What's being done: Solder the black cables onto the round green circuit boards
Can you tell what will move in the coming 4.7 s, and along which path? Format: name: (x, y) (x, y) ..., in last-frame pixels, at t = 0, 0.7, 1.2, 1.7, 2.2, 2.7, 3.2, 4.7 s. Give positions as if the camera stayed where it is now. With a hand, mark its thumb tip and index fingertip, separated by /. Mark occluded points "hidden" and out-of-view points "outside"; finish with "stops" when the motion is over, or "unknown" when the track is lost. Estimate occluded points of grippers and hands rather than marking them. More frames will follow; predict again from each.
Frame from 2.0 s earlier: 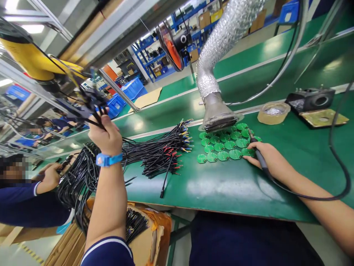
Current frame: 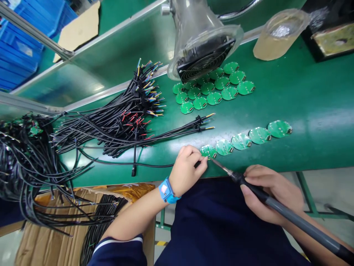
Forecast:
soldering iron: (277, 206) (264, 210) (266, 206) (264, 207) (267, 193) (278, 182) (300, 172) (296, 190)
long black cable: (154, 141) (154, 141) (154, 141) (154, 141) (154, 141) (154, 141) (155, 139) (159, 156)
left hand: (207, 159)/(205, 163) (207, 160)/(205, 162) (207, 160)/(206, 162) (207, 157)/(205, 160) (206, 156)/(207, 158) (206, 154)/(206, 161) (207, 129)/(203, 128) (223, 156)/(219, 157)
right hand: (242, 186)/(246, 182) (233, 188)/(243, 196) (236, 185)/(241, 183) (235, 185)/(238, 186) (237, 175)/(241, 172) (255, 175)/(261, 169) (268, 163)/(282, 158) (267, 181)/(275, 175)

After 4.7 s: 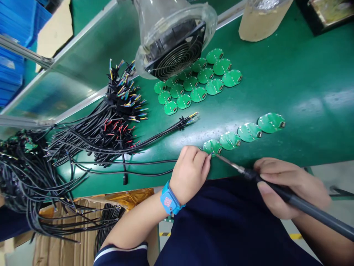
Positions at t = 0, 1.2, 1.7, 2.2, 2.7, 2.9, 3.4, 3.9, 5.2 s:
soldering iron: (288, 197) (282, 195) (280, 194) (281, 190) (296, 167) (304, 170) (323, 179) (321, 185) (304, 194)
long black cable: (141, 146) (141, 146) (141, 146) (141, 146) (141, 146) (138, 147) (149, 148) (162, 150) (165, 151)
left hand: (211, 158)/(208, 160) (209, 153)/(206, 157) (209, 153)/(208, 155) (209, 153)/(210, 153) (204, 145)/(202, 139) (191, 120)/(189, 113) (210, 145)/(219, 135) (230, 150)/(231, 152) (229, 151)/(227, 153)
right hand: (258, 184)/(263, 181) (250, 178)/(257, 174) (244, 175)/(247, 174) (250, 174)/(255, 175) (278, 159)/(289, 157) (275, 160)/(289, 157) (288, 171)/(313, 166) (285, 173)/(299, 171) (273, 180)/(278, 180)

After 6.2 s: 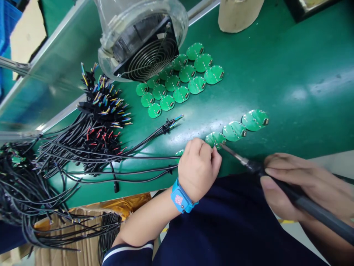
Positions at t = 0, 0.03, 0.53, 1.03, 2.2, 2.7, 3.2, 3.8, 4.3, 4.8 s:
soldering iron: (290, 194) (290, 191) (290, 195) (294, 183) (303, 163) (292, 157) (308, 164) (329, 174) (328, 174) (328, 170)
long black cable: (125, 154) (125, 154) (125, 154) (125, 154) (125, 154) (122, 155) (152, 156) (161, 156) (162, 155) (164, 156)
left hand: (214, 149)/(211, 155) (215, 149)/(211, 155) (215, 151)/(212, 155) (215, 150)/(213, 152) (212, 145)/(213, 150) (171, 127)/(171, 123) (224, 136)/(225, 140) (233, 137)/(230, 142) stops
right hand: (260, 178)/(263, 181) (264, 179)/(266, 180) (261, 179)/(264, 179) (265, 173)/(272, 169) (295, 158)/(297, 161) (288, 158)/(303, 161) unknown

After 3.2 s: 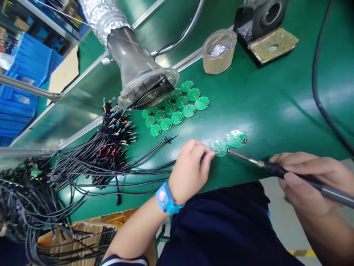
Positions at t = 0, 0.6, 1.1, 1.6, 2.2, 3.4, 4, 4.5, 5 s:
soldering iron: (275, 177) (293, 186) (291, 186) (289, 182) (286, 178) (295, 159) (326, 177) (316, 177) (318, 175)
long black cable: (152, 170) (162, 169) (163, 168) (163, 169) (164, 168) (169, 168) stops
long black cable: (126, 168) (126, 168) (126, 168) (126, 168) (126, 168) (125, 168) (164, 159) (167, 161) (169, 161)
left hand: (209, 153)/(210, 156) (219, 154)/(217, 157) (218, 154)/(217, 159) (217, 153)/(216, 158) (216, 152)/(218, 156) (173, 137)/(173, 138) (237, 144)/(235, 151) stops

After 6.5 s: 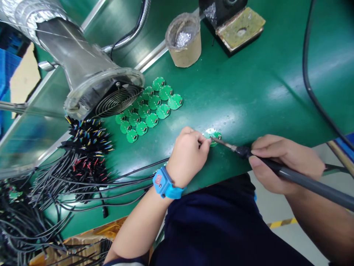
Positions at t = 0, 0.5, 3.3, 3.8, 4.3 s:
soldering iron: (279, 169) (308, 145) (233, 172) (211, 170) (198, 168)
strip of five round green circuit boards: (194, 149) (194, 149) (177, 171) (166, 174) (166, 174)
long black cable: (152, 165) (149, 163) (166, 204) stops
short black cable with red wire: hidden hidden (124, 158) (80, 169) (121, 190)
left hand: (209, 140)/(208, 148) (209, 140)/(205, 148) (147, 150)/(150, 143) (103, 156)/(109, 153) (151, 177)/(151, 176)
right hand: (249, 159)/(254, 157) (293, 139)/(307, 140) (213, 167)/(213, 143) (188, 167)/(188, 159) (178, 172)/(179, 166)

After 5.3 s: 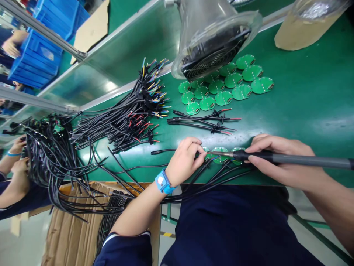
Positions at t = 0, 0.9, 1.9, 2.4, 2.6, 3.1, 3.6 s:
soldering iron: (279, 158) (275, 156) (310, 153) (308, 155) (308, 155) (307, 156) hidden
short black cable with red wire: (175, 150) (175, 149) (185, 149) stops
short black cable with red wire: (198, 124) (198, 124) (198, 124) (189, 138) (179, 151) stops
left hand: (205, 154)/(204, 154) (205, 154)/(204, 154) (211, 143)/(210, 143) (221, 143)/(220, 142) (223, 153)/(222, 154) stops
right hand: (250, 157)/(251, 152) (248, 157)/(247, 151) (296, 150)/(297, 145) unknown

